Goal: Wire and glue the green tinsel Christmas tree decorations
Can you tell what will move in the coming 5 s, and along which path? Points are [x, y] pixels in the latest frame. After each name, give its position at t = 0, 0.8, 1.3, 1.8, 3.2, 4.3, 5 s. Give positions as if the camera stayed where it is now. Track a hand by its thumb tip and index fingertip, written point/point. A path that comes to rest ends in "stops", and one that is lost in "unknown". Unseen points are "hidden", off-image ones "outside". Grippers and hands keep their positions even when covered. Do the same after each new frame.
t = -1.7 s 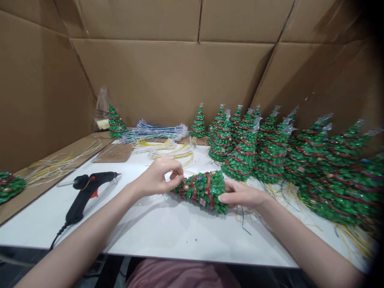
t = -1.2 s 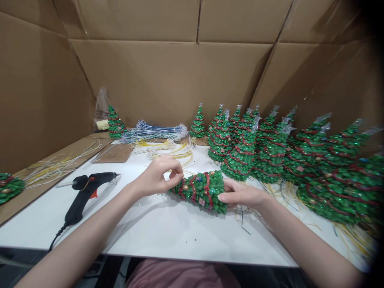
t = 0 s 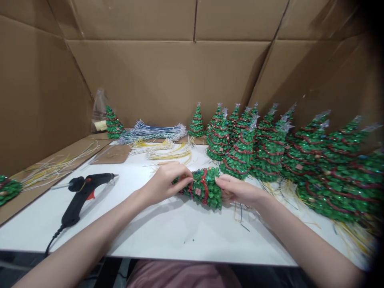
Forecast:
left hand: [192, 180]/[191, 181] [191, 180]/[191, 181] [192, 178]/[191, 181] [195, 177]/[192, 182] [187, 174]/[191, 168] [191, 176]/[191, 180] [190, 178]/[191, 181]

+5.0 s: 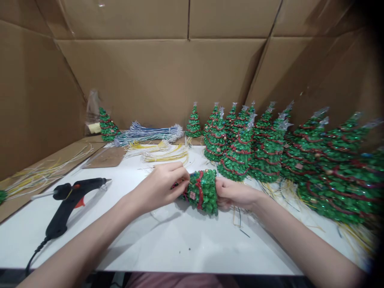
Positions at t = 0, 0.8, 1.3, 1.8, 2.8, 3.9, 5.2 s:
yellow and white wire: [186, 182] [186, 182] [187, 182] [183, 179] [182, 178] [185, 180] [223, 203]
left hand: [185, 181]/[187, 184] [183, 179]/[181, 182] [185, 180]/[182, 182] [181, 176]/[176, 180] [181, 175]/[174, 179] [186, 180]/[179, 182] [184, 181]/[180, 184]

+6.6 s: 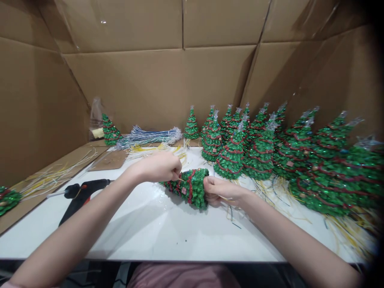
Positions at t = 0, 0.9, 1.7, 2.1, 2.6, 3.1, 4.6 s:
left hand: [172, 176]/[173, 180] [175, 178]/[175, 178] [170, 173]/[172, 179] [169, 173]/[171, 180] [174, 177]/[174, 179] [181, 178]/[180, 181] [180, 174]/[180, 181]

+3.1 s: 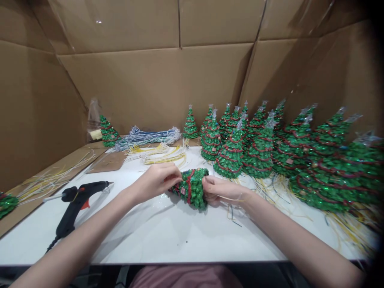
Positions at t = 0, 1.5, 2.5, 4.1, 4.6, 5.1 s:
yellow and white wire: [222, 197] [226, 197] [231, 200] [228, 201] [228, 203] [226, 204]
left hand: [180, 179]/[179, 182] [179, 174]/[179, 182] [176, 178]/[170, 181] [179, 175]/[170, 180] [124, 214]/[113, 228] [77, 219]/[73, 208]

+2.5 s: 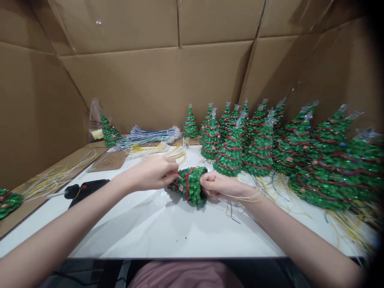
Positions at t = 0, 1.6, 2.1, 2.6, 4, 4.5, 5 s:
black hot glue gun: [83, 190] [83, 190] [83, 190] [79, 198] [146, 201] stops
yellow and white wire: [229, 197] [226, 199] [226, 200] [225, 201] [209, 218] stops
left hand: [176, 176]/[170, 179] [179, 173]/[169, 178] [125, 211]/[114, 224] [80, 216]/[76, 205] [151, 211]/[150, 207] [146, 210]/[142, 214] [144, 213]/[141, 213]
right hand: [200, 182]/[210, 190] [197, 182]/[203, 186] [197, 180]/[205, 186] [197, 181]/[202, 187] [191, 182]/[199, 191] stops

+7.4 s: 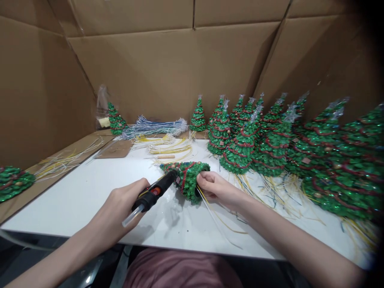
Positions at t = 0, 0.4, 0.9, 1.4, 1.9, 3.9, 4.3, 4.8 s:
black hot glue gun: [152, 193] [155, 192] [150, 189] [152, 189] [123, 174] [96, 180] stops
yellow and white wire: [214, 214] [215, 215] [214, 215] [215, 214] [221, 207] [232, 200] [233, 200] [227, 201]
left hand: [141, 205]/[143, 203] [142, 204]/[145, 203] [142, 200]/[141, 202] [149, 197]/[144, 200] [134, 185]/[123, 195] [110, 162]/[98, 130] [186, 156]/[194, 153] [185, 160]/[194, 158]
right hand: [196, 176]/[205, 185] [196, 176]/[204, 185] [197, 176]/[204, 185] [197, 175]/[203, 185] [198, 175]/[207, 183] [203, 174]/[203, 185] [207, 170]/[217, 182] [197, 178]/[202, 179]

